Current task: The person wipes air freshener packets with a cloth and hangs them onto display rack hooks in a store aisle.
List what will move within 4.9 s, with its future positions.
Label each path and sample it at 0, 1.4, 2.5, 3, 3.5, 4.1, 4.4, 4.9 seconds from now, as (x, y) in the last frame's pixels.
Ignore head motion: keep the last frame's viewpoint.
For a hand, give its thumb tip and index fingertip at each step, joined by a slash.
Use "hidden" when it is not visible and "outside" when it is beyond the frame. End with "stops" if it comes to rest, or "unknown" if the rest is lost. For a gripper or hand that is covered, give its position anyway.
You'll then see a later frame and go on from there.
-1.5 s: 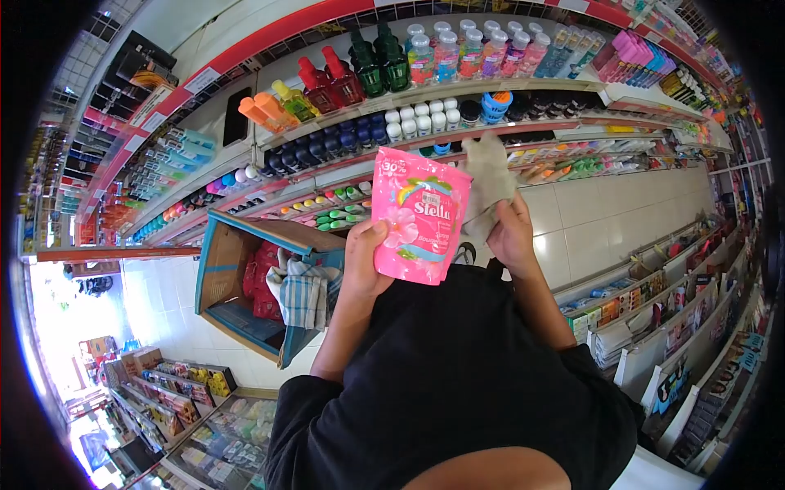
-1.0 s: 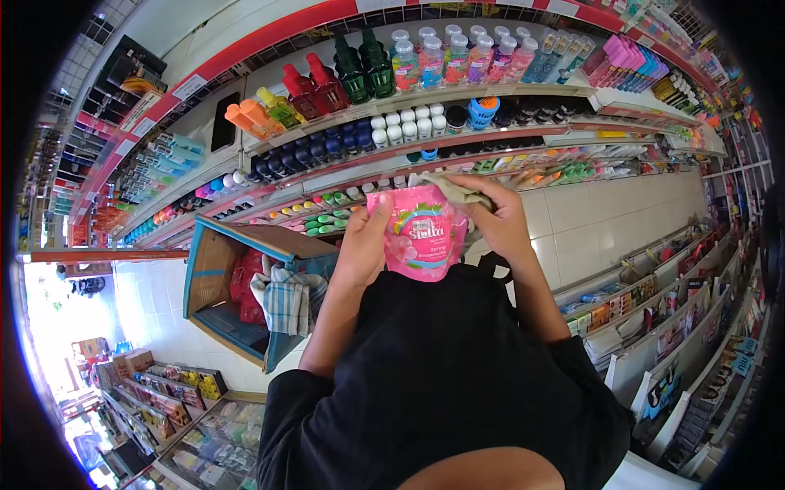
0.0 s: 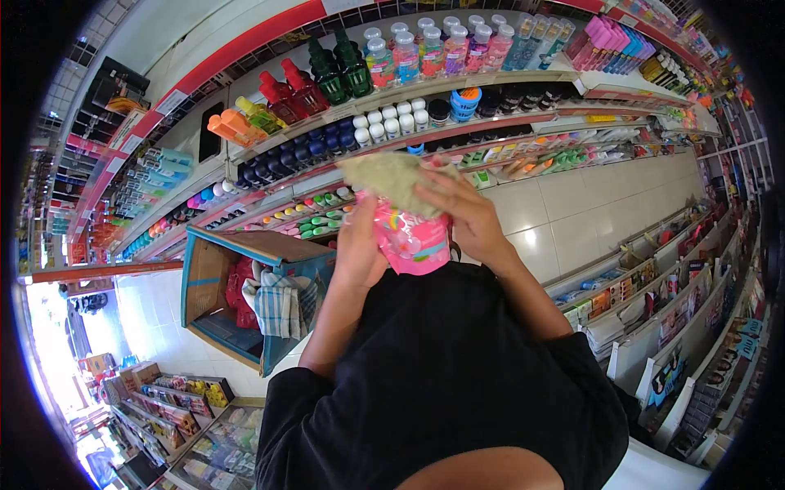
pink Stella air freshener packet: (411, 235) (427, 234) (393, 238) (385, 190) (380, 184) (399, 214) (392, 209) (434, 180)
beige cloth: (395, 179) (428, 202) (439, 229) (448, 205) (407, 248) (411, 203) (418, 206) (399, 211)
left hand: (365, 189)/(392, 180) (411, 203)/(410, 200) (372, 215)/(372, 208) (371, 207)/(398, 184) (341, 197)/(361, 180) (362, 203)/(409, 202) (364, 199)/(395, 195) (370, 198)/(406, 191)
right hand: (447, 202)/(423, 178) (428, 216)/(432, 189) (424, 234)/(432, 222) (425, 241)/(427, 236) (408, 261)/(408, 249) (400, 208)/(405, 193) (406, 224)/(408, 211) (409, 223)/(408, 214)

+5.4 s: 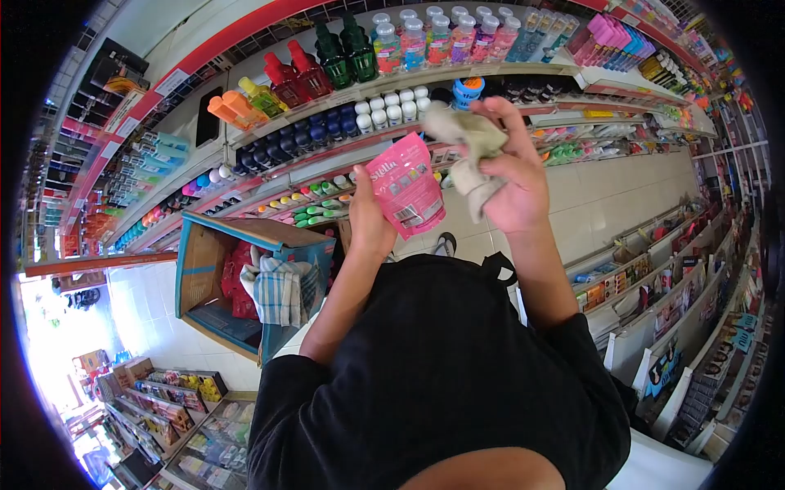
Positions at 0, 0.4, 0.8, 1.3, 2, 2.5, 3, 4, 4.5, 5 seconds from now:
pink Stella air freshener packet: (406, 185) (426, 244) (398, 196) (375, 186) (380, 173) (376, 177) (391, 169) (416, 163) (399, 155) (406, 160)
beige cloth: (469, 149) (421, 183) (416, 190) (398, 174) (454, 188) (440, 195) (440, 179) (478, 161) (456, 193) (446, 233)
left hand: (357, 164)/(395, 157) (383, 168)/(418, 163) (363, 172)/(401, 163) (348, 165)/(385, 153) (323, 166)/(365, 147) (322, 165)/(358, 150) (384, 168)/(397, 155) (429, 190)/(418, 157) (412, 179)/(406, 151) (420, 174)/(411, 156)
right hand: (490, 146)/(493, 106) (425, 185)/(428, 157) (424, 224)/(422, 199) (402, 217)/(389, 187) (465, 195)/(460, 183) (461, 212)/(441, 190) (427, 199)/(443, 154) (474, 171)/(479, 150) (451, 201)/(449, 170) (447, 230)/(430, 210)

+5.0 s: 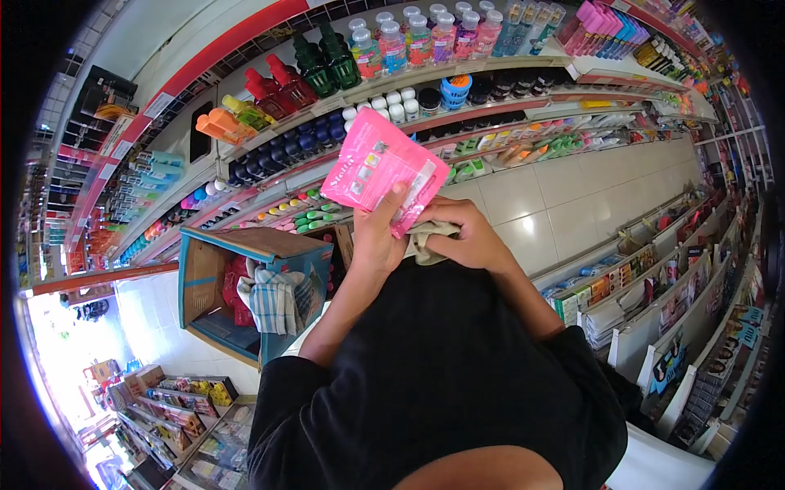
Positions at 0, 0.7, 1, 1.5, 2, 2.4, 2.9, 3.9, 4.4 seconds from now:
pink Stella air freshener packet: (384, 170) (404, 175) (360, 168) (378, 167) (372, 172) (377, 182) (388, 176) (391, 168) (397, 197)
beige cloth: (428, 241) (490, 185) (517, 165) (449, 181) (396, 153) (421, 175) (445, 167) (402, 215) (458, 241)
left hand: (397, 184)/(389, 165) (431, 208)/(423, 177) (380, 194)/(364, 165) (351, 180)/(379, 162) (357, 177)/(395, 165) (359, 174)/(373, 160) (345, 180)/(379, 166) (334, 180)/(375, 164) (354, 189)/(372, 174)
right hand: (429, 238)/(410, 219) (459, 182)/(492, 174) (523, 158)/(535, 144) (448, 173)/(446, 155) (395, 218)/(376, 192) (410, 201)/(412, 161) (436, 186)/(446, 143) (396, 244)/(404, 231) (456, 196)/(451, 173)

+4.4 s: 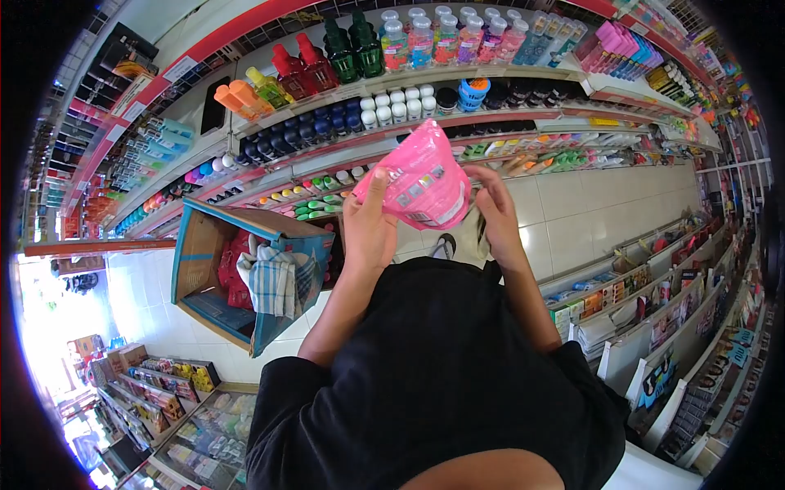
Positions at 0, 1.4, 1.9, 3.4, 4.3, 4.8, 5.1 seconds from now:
pink Stella air freshener packet: (418, 181) (422, 177) (397, 158) (199, 304) (225, 270) (301, 302) (342, 368)
beige cloth: (471, 233) (488, 205) (486, 194) hidden hidden hidden hidden
blue and white plaid cloth: (276, 279) (276, 279) (276, 279) (271, 277) (294, 233) (342, 254) (337, 322)
left hand: (378, 168)/(395, 157) (379, 167)/(405, 157) (339, 157)/(372, 140) (187, 333)/(184, 310) (202, 283)/(218, 258) (259, 287)/(288, 269) (299, 319)/(333, 301)
right hand: (473, 189)/(470, 167) (496, 196)/(504, 170) (493, 191)/(488, 170) (265, 283)/(244, 260) (262, 243)/(254, 220) (306, 255)/(312, 239) (317, 345)/(317, 340)

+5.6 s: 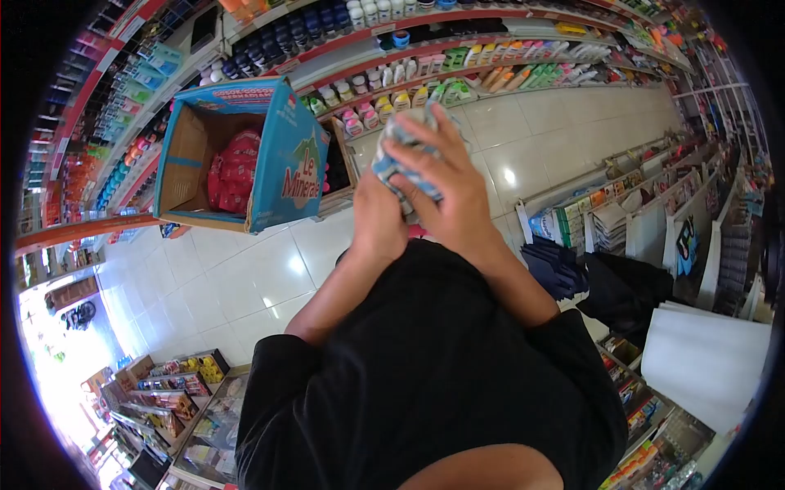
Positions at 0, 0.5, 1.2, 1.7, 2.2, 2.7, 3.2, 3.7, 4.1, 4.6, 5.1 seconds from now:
pink Stella air freshener packet: (415, 229) (421, 223) (429, 215) (413, 216) (395, 217) (403, 185) (376, 124) (426, 148) (415, 147) hidden hidden
blue and white plaid cloth: (411, 159) (445, 195) (468, 220) (426, 239) (447, 220) (495, 182) (448, 211) (469, 218) (461, 198) (447, 197) (435, 200)
left hand: (382, 151)/(406, 137) (391, 151)/(417, 142) (420, 172)/(445, 172) (408, 210)/(414, 185) (350, 189)/(390, 166) (358, 161)/(392, 134) (306, 106)/(345, 76) (361, 126)/(382, 112) (390, 138)/(417, 131) (389, 155)/(422, 148) (382, 172)/(411, 162)
right hand: (407, 181)/(405, 147) (441, 188)/(444, 153) (457, 199)/(459, 162) (396, 259)/(408, 199) (454, 254)/(466, 177) (509, 163)/(494, 140) (460, 195)/(456, 164) (465, 193)/(478, 175) (440, 241)/(447, 223) (422, 205)/(428, 171) (415, 212)/(411, 182)

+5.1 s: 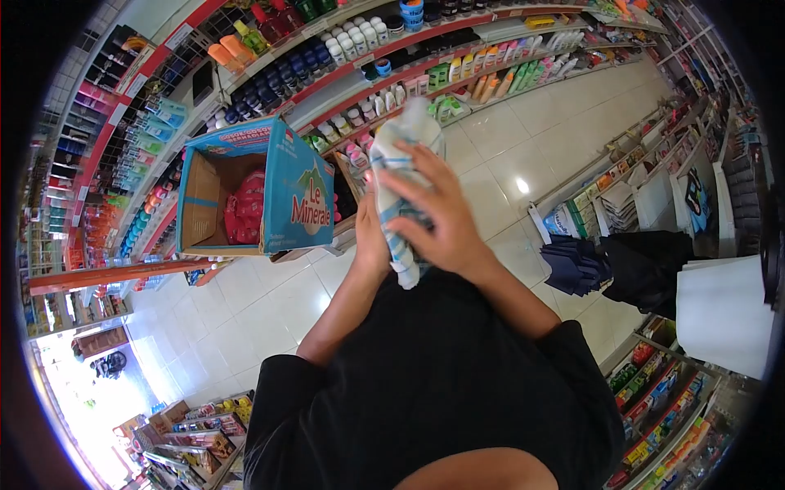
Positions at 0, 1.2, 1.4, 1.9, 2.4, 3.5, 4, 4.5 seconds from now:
pink Stella air freshener packet: hidden (381, 151) (394, 135) (356, 114) (269, 125) (182, 184) (212, 170) (323, 70)
blue and white plaid cloth: (406, 184) (436, 188) (451, 181) (417, 154) (320, 163) (259, 148) (256, 141) (256, 141)
left hand: (368, 178)/(397, 168) (382, 155)/(382, 141) (409, 149)/(392, 129) (379, 135)/(352, 114) (294, 138)/(282, 123) (166, 198)/(179, 180) (182, 181)/(204, 163) (304, 90)/(281, 77)
right hand: (400, 205)/(389, 177) (420, 222)/(418, 199) (434, 209)/(430, 188) (400, 172)/(393, 139) (320, 185)/(289, 171) (256, 187)/(259, 139) (235, 167)/(240, 142) (358, 50)/(350, 57)

